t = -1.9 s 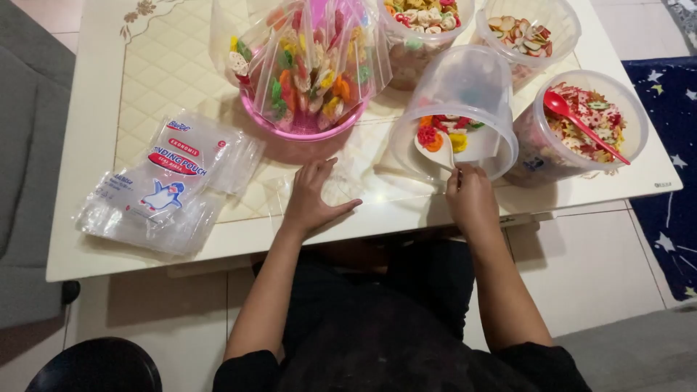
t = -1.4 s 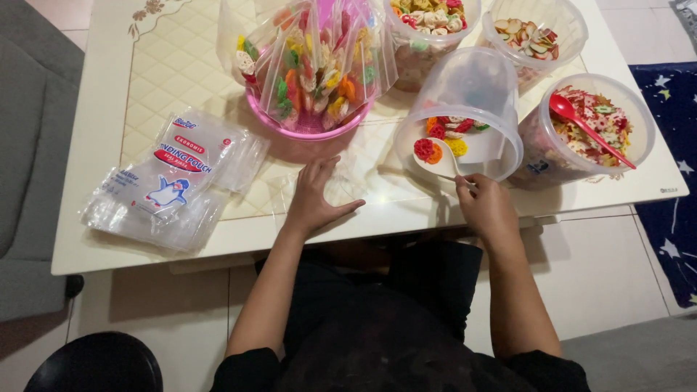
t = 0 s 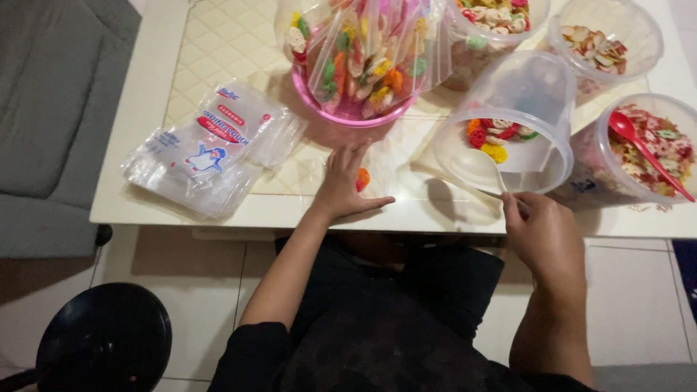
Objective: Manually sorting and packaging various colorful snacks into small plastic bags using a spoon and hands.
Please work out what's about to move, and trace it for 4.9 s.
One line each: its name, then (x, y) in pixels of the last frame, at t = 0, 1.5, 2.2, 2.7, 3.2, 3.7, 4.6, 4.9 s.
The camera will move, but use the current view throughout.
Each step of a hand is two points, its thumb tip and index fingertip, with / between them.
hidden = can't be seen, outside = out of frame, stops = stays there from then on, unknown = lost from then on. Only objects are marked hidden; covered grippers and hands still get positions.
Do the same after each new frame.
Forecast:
white plastic spoon: (481, 174) (460, 174) (474, 173) (490, 154) (486, 157) (485, 150) (481, 164) (444, 178)
right hand: (504, 196)/(507, 204) (481, 197)/(482, 190) (497, 193)/(496, 190) (500, 167)/(502, 171) (497, 175)/(499, 179) (495, 168)/(494, 170) (498, 185)/(499, 184) (461, 197)/(464, 193)

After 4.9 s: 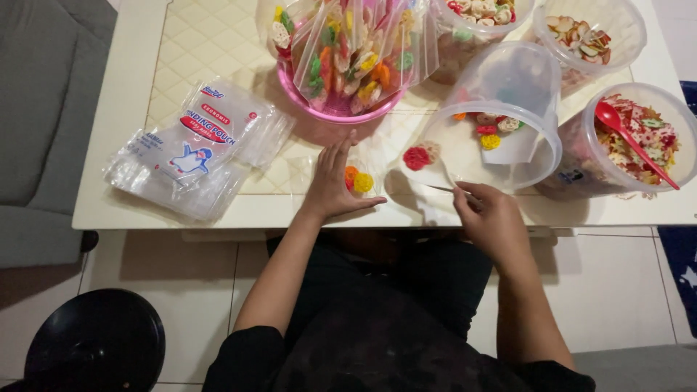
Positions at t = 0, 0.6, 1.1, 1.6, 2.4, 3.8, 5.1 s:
white plastic spoon: (435, 173) (399, 170) (401, 161) (411, 172) (467, 142) (462, 150) (462, 150)
small clear plastic snack pouch: (360, 177) (359, 176) (358, 174) (356, 168) (358, 170) (326, 183) (351, 170)
left hand: (383, 207)/(355, 134) (382, 207)/(355, 133) (383, 204)/(354, 132) (374, 191)/(334, 124) (376, 189)/(339, 126) (254, 151)/(335, 122) (348, 200)/(350, 173)
right hand: (452, 191)/(455, 188) (414, 186)/(420, 179) (420, 182)/(425, 174) (432, 193)/(433, 185) (460, 173)/(467, 160) (349, 216)/(345, 204) (350, 205)/(360, 190)

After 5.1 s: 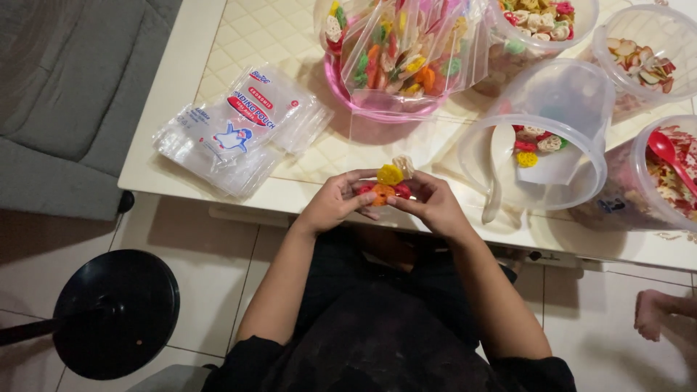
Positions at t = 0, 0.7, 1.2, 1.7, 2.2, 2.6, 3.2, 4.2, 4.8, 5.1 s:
left hand: (378, 198)/(384, 172) (381, 200)/(376, 174) (385, 199)/(389, 186) (386, 198)/(389, 184) (378, 185)/(390, 178) (384, 196)/(394, 191) (371, 179)/(383, 176) (357, 186)/(360, 182) (362, 195)/(367, 178) (367, 204)/(367, 185)
right hand: (380, 203)/(393, 190) (382, 199)/(392, 186) (405, 182)/(397, 171) (410, 172)/(401, 167) (409, 178)/(405, 172) (401, 178)/(401, 171) (394, 188)/(394, 171) (389, 187)/(387, 178) (402, 177)/(400, 161) (403, 175)/(402, 154)

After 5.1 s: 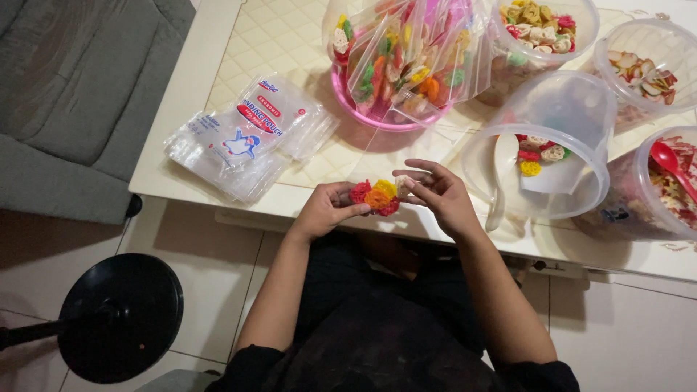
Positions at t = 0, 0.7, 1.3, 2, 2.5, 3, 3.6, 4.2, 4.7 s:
white plastic spoon: (504, 174) (504, 174) (504, 174) (504, 174) (504, 174) (512, 168) (519, 178) (521, 159) (516, 173)
small clear plastic snack pouch: (386, 172) (387, 175) (386, 174) (371, 186) (379, 179) (388, 181) stops
left hand: (370, 211)/(371, 192) (377, 221)/(378, 204) (374, 210)/(376, 191) (326, 206)/(345, 182) (407, 213)/(396, 145) (410, 216)/(398, 151) stops
right hand: (406, 183)/(405, 162) (399, 189)/(399, 175) (398, 199)/(399, 179) (410, 218)/(413, 182) (425, 209)/(436, 190) (501, 199)/(510, 196) (525, 208)/(527, 205) (522, 183)/(526, 177) (525, 204)/(528, 194)

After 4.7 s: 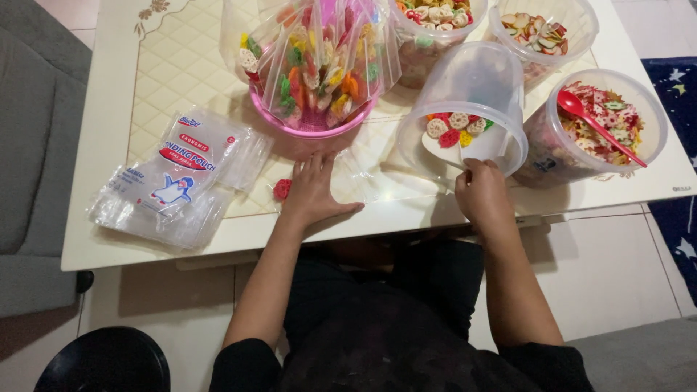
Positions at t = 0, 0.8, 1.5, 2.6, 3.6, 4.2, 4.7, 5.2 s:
white plastic spoon: (446, 149) (435, 154) (440, 155) (388, 188) (386, 181) (377, 194) (363, 203) (363, 201)
small clear plastic snack pouch: (330, 187) (318, 197) (327, 194) (328, 193) (333, 192) (330, 198) (323, 204) (320, 202)
left hand: (363, 211)/(335, 154) (255, 163)/(261, 151) (369, 218)/(340, 150) (364, 222)/(347, 157) (368, 224)/(358, 153) (320, 191)/(310, 160) (296, 187)/(305, 172) (293, 188)/(303, 173)
right hand: (466, 175)/(467, 164) (457, 171)/(461, 167) (464, 175)/(467, 170) (416, 200)/(417, 192) (415, 192)/(415, 184) (407, 201)/(405, 194) (399, 209)/(397, 201) (398, 210)/(396, 199)

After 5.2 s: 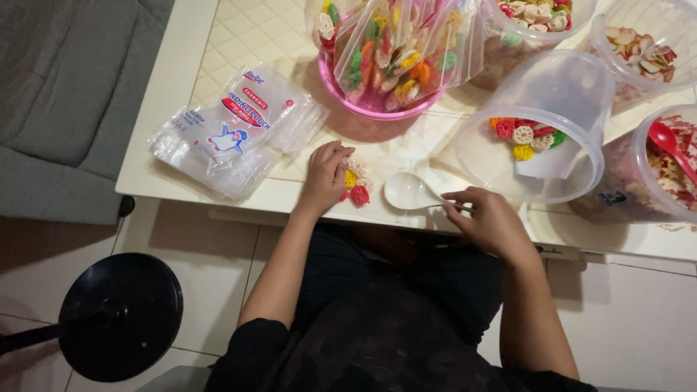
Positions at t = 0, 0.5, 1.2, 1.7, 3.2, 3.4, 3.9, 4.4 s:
white plastic spoon: (415, 194) (506, 173) (507, 158) (523, 165) (432, 183) (424, 183) (425, 183) (407, 181)
small clear plastic snack pouch: (365, 185) (374, 176) (375, 180) (374, 180) (387, 179) (386, 179) (376, 181) (373, 183)
left hand: (340, 165)/(354, 153) (381, 177)/(370, 143) (406, 220)/(396, 149) (404, 219)/(397, 152) (408, 218)/(403, 144) (405, 223)/(401, 145) (379, 215)/(367, 151) (382, 219)/(369, 147)
right hand: (445, 211)/(444, 200) (518, 196)/(518, 198) (517, 181)/(520, 181) (531, 189)/(532, 190) (455, 205)/(454, 196) (447, 206)/(446, 200) (452, 204)/(452, 195) (434, 200)/(434, 191)

